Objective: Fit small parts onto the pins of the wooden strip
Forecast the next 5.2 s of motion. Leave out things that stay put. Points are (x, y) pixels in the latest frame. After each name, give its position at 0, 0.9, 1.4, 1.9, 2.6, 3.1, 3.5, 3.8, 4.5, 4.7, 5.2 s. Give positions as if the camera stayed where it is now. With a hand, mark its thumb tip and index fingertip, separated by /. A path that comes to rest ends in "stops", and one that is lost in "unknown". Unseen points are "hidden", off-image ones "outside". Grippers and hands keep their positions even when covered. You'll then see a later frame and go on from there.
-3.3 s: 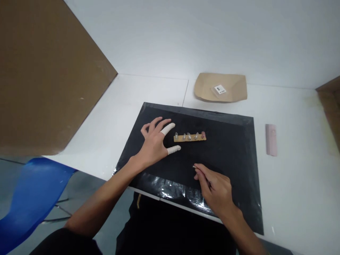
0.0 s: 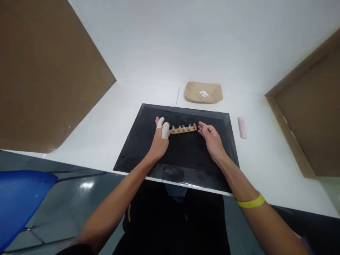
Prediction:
right hand: (203, 125)/(202, 130) (211, 122)/(210, 123) (213, 121)/(211, 121) (214, 124)/(211, 125) (212, 124)/(210, 124) (216, 124)/(213, 123) (215, 127)/(215, 125) (213, 128)/(212, 128) (212, 128)/(208, 126) stops

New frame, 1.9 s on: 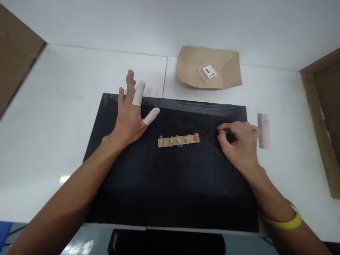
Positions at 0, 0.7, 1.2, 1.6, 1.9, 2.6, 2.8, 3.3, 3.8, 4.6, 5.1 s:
clear nail tip piece: (189, 139) (189, 139) (189, 139) (189, 139) (189, 139) (189, 139) (191, 137) (193, 146) (179, 152) (159, 159) (161, 168)
left hand: (158, 112)/(148, 79) (158, 109)/(148, 80) (154, 104)/(151, 101) (157, 113)/(146, 90) (174, 123)/(168, 108) (189, 140)/(186, 138) (188, 139)/(185, 140) (187, 146)/(193, 146) (155, 168)/(159, 172) (156, 164)/(159, 158) (158, 164)/(160, 163)
right hand: (223, 129)/(219, 129) (221, 129)/(217, 127) (227, 128)/(220, 125) (225, 135)/(225, 132) (221, 136)/(220, 135) (219, 133)/(213, 129) (219, 133)/(213, 129) (218, 132)/(212, 130) (219, 134)/(214, 129) (227, 134)/(225, 129) (191, 205)/(183, 200)

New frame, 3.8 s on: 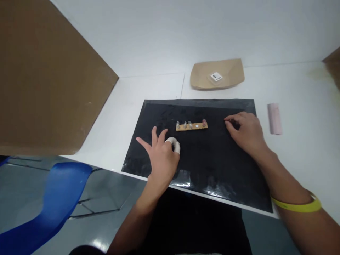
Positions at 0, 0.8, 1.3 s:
clear nail tip piece: (190, 132) (176, 139) (178, 144)
right hand: (226, 122)/(223, 120) (232, 120)/(232, 117) (194, 159)/(190, 158)

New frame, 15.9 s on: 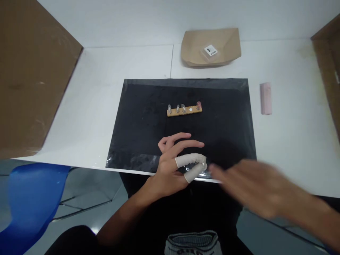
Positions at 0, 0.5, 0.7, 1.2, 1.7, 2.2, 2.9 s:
clear nail tip piece: (205, 164) (193, 107) (193, 108) (193, 106) (195, 106) (192, 105) hidden
small thin white stick: hidden (208, 161) (208, 163) (212, 160) (212, 160) (211, 158) (193, 217)
left hand: (204, 160)/(203, 161) (189, 110)/(191, 110) (189, 109)/(191, 111) (190, 108)/(190, 109) (188, 107)/(191, 108) (193, 114)/(189, 95) unknown

